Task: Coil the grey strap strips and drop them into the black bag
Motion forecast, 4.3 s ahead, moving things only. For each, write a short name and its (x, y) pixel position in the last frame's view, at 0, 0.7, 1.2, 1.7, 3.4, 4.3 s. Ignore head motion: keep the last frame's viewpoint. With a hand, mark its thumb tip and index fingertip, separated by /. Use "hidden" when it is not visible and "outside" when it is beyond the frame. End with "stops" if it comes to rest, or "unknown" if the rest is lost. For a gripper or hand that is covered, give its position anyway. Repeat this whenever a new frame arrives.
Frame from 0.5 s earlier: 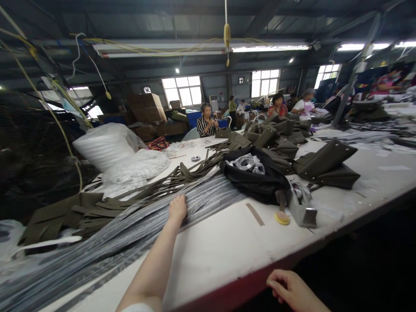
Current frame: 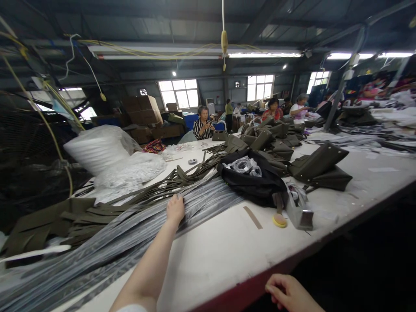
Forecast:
grey strap in clear sleeve: (156, 227) (215, 262) (251, 281) (300, 253) (258, 242) (268, 259)
left hand: (181, 204)/(182, 200) (253, 263)/(252, 268) (288, 274)/(299, 299) (217, 201)/(222, 200) (253, 222)/(257, 234) (262, 260)/(259, 263)
right hand: (264, 287)/(267, 296) (264, 248)/(255, 249) (287, 254)/(279, 250) (358, 275)/(389, 311) (270, 256)/(263, 267) (287, 281)/(299, 285)

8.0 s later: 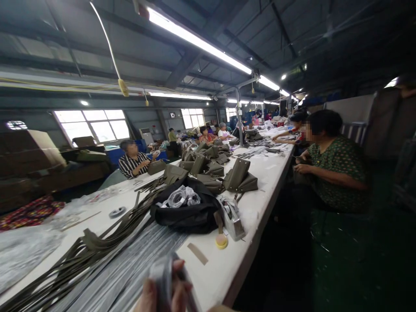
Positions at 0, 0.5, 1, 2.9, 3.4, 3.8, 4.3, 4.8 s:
grey strap in clear sleeve: (165, 277) (187, 283) (183, 261) hidden outside (161, 307) (171, 297) (176, 296)
flat tan strip: (198, 253) (198, 253) (198, 253) (193, 251) (179, 268) outside (168, 304) (165, 295)
right hand: outside (214, 273)/(213, 265) unknown

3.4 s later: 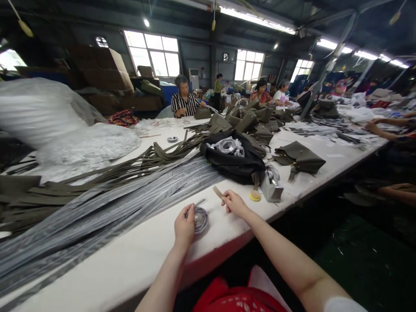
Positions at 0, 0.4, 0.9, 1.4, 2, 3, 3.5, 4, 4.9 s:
grey strap in clear sleeve: (200, 219) (211, 209) (219, 208) (222, 209) (223, 222) (222, 227) (222, 228) (221, 225) (239, 214)
flat tan strip: (220, 194) (217, 215) (217, 210) (216, 204) hidden hidden hidden hidden hidden
left hand: (195, 206)/(195, 206) (211, 208)/(210, 201) (214, 206)/(214, 201) (220, 207)/(218, 202) (220, 207)/(224, 219) (224, 226)/(219, 205) (224, 225)/(227, 219) (222, 217)/(225, 216) (240, 216)/(237, 208)
right hand: (223, 198)/(223, 200) (214, 214)/(217, 221) (219, 211)/(221, 218) (221, 212)/(222, 220) (230, 214)/(223, 213) (223, 220)/(224, 220) (227, 223)/(223, 226) (235, 222)/(229, 216) (274, 201)/(272, 205)

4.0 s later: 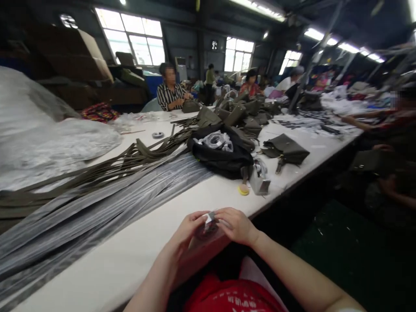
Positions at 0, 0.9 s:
grey strap in clear sleeve: (209, 224) (227, 212)
left hand: (210, 217)/(213, 214) (228, 215)/(226, 206)
right hand: (224, 220)/(217, 214) (263, 196)/(260, 200)

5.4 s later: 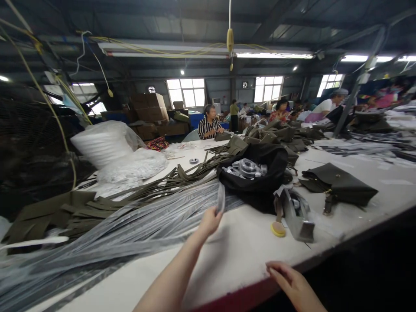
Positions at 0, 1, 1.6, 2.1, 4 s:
grey strap in clear sleeve: (172, 240) (301, 261) (265, 262) (269, 281) (239, 251)
left hand: (222, 215)/(222, 218) (235, 222)/(242, 225) (252, 261)/(257, 264) (259, 273)/(255, 300) (251, 270)/(247, 254)

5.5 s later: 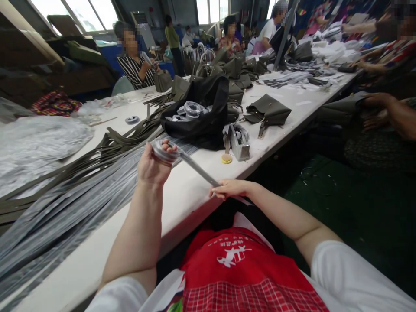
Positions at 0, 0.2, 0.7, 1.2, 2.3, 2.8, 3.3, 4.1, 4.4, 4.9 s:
grey strap in clear sleeve: (166, 153) (187, 159) (200, 184) (199, 178) (187, 185) (189, 185) (189, 186) (182, 182) (186, 174) (201, 179)
flat tan strip: hidden hidden hidden hidden hidden hidden (221, 141) (197, 182) (198, 186) (208, 190)
left hand: (150, 142)/(166, 144) (194, 161)/(193, 166) (193, 168)/(205, 190) (188, 165)/(203, 177) (184, 177)/(189, 176) (184, 180)/(189, 177) (184, 180)/(188, 177) (170, 173)/(176, 172) (186, 173)/(185, 168) (200, 176)/(200, 173)
right hand: (211, 193)/(209, 198) (212, 181)/(210, 191) (218, 176)/(221, 190) (210, 176)/(212, 189) (210, 151)/(214, 153) (225, 146)/(228, 146) (225, 143)/(224, 144) (201, 181)/(204, 189) (198, 184)/(197, 187) (206, 184)/(203, 185)

